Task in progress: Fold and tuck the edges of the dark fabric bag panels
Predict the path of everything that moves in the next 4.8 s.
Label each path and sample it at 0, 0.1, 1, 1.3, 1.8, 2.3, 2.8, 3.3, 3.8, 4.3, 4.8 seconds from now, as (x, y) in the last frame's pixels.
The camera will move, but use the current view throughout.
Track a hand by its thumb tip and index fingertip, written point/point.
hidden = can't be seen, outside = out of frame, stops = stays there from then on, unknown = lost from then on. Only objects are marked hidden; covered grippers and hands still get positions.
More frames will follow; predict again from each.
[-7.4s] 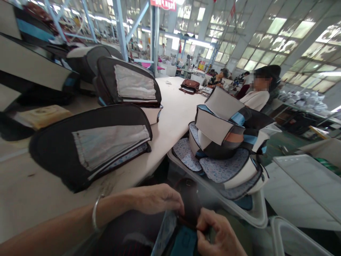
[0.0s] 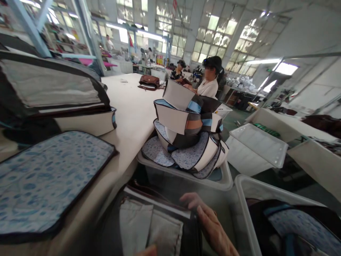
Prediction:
dark bag panel with white pocket: (157, 226) (162, 223) (161, 225) (162, 226) (165, 229) (166, 231) (160, 232) (163, 235) (168, 235) (157, 230) (152, 233)
right hand: (198, 206)/(189, 214) (197, 207)/(186, 213) (177, 228)/(182, 227) (176, 222)/(181, 224) (177, 218)/(180, 221) (175, 217)/(178, 222) (176, 215)/(179, 217) (178, 215)/(181, 216) (184, 213)/(184, 217) (181, 220)/(175, 221) (182, 224)/(170, 223)

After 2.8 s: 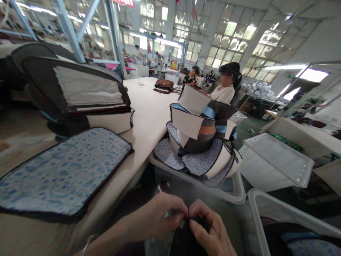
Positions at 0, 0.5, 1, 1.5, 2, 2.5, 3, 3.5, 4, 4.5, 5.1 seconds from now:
dark bag panel with white pocket: (176, 237) (179, 241) (183, 242) (174, 235) (168, 237) (177, 244) (180, 241) (174, 246) (174, 248) (176, 243) (173, 241)
left hand: (179, 219)/(186, 224) (180, 224)/(187, 225) (185, 220)/(188, 227) (190, 213)/(189, 228) (187, 223)/(182, 228) (185, 231)/(182, 233) (170, 223)/(169, 222) (179, 243)/(176, 235) (173, 241)/(177, 237) (177, 230)/(179, 233) (176, 225)/(174, 232)
right hand: (193, 222)/(195, 225) (194, 223)/(197, 225) (199, 222)/(200, 226) (199, 229)/(191, 229) (200, 233)/(186, 230) (208, 235)/(200, 237) (200, 229)/(200, 231) (183, 226)/(184, 230) (185, 235)/(186, 231) (187, 232)/(186, 230) (184, 224)/(185, 226)

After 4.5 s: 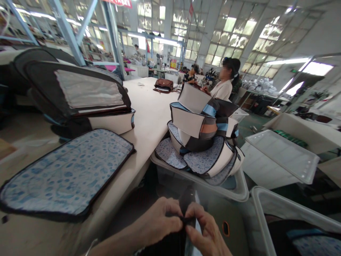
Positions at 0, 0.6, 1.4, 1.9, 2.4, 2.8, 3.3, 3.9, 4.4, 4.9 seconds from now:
dark bag panel with white pocket: (178, 240) (176, 238) (172, 239) (175, 246) (168, 242) (169, 245) (159, 249) outside outside outside
left hand: (180, 227)/(181, 231) (179, 222)/(177, 229) (177, 210)/(177, 229) (178, 225)/(179, 234) (168, 223)/(177, 223) (173, 224)/(178, 226) (168, 230)/(174, 229) (163, 252)/(167, 238) (159, 247)/(165, 239) (166, 242)/(170, 236)
right hand: (189, 230)/(189, 227) (186, 222)/(187, 223) (190, 226)/(180, 222) (189, 218)/(184, 229) (187, 225)/(189, 236) (187, 232)/(192, 242) (180, 238)/(183, 235) (185, 227)/(189, 246) (187, 242)/(188, 248) (185, 244)/(185, 244)

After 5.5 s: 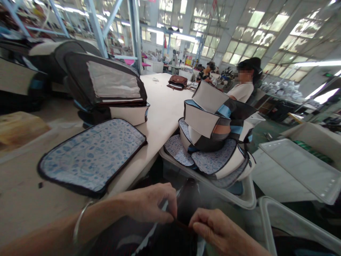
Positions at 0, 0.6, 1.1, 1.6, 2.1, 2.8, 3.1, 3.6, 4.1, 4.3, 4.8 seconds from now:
dark bag panel with white pocket: (173, 240) (174, 236) (204, 221) (181, 229) (183, 237) (182, 238) (182, 236) (180, 236) (179, 233) (183, 233) (174, 235)
left hand: (169, 223)/(173, 220) (165, 226)/(171, 223) (179, 197)/(180, 196) (183, 227)/(174, 222) (187, 227)/(188, 219) (180, 233)/(186, 226) (177, 229)/(183, 226) (179, 222)/(183, 220) (178, 219)/(182, 218) (176, 222)/(180, 221) (175, 220)/(178, 220)
right hand: (194, 228)/(194, 239) (198, 243)/(197, 247) (255, 191)/(254, 204) (180, 221)/(184, 221) (198, 219)/(197, 216) (196, 219)/(193, 222) (193, 219)/(192, 220) (190, 220)/(189, 223) (192, 219)/(184, 221) (198, 206)/(190, 209) (189, 217)/(181, 219)

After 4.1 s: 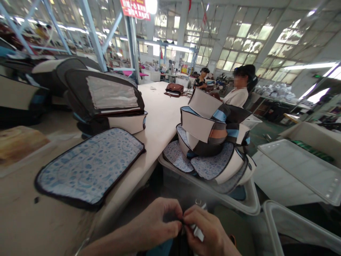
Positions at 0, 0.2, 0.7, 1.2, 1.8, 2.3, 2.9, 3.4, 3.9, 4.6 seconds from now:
dark bag panel with white pocket: (177, 244) (182, 244) (172, 246) (173, 244) (184, 248) (181, 248) (177, 244) (174, 243) (175, 243) (171, 244)
left hand: (175, 228)/(180, 227) (174, 232)/(178, 230) (173, 229)/(176, 229) (174, 223)/(178, 223) (175, 228)/(176, 236) (178, 226)/(174, 228) (176, 225)/(180, 225) (171, 240)/(180, 226) (169, 235)/(179, 226) (172, 228)/(179, 208)
right hand: (190, 228)/(182, 230) (196, 214)/(188, 217) (187, 225)/(178, 228) (188, 223)/(181, 224) (183, 222)/(176, 228) (178, 229)/(183, 243) (203, 242)/(200, 235) (199, 236)/(198, 233) (198, 235)/(198, 235) (180, 226)/(182, 227)

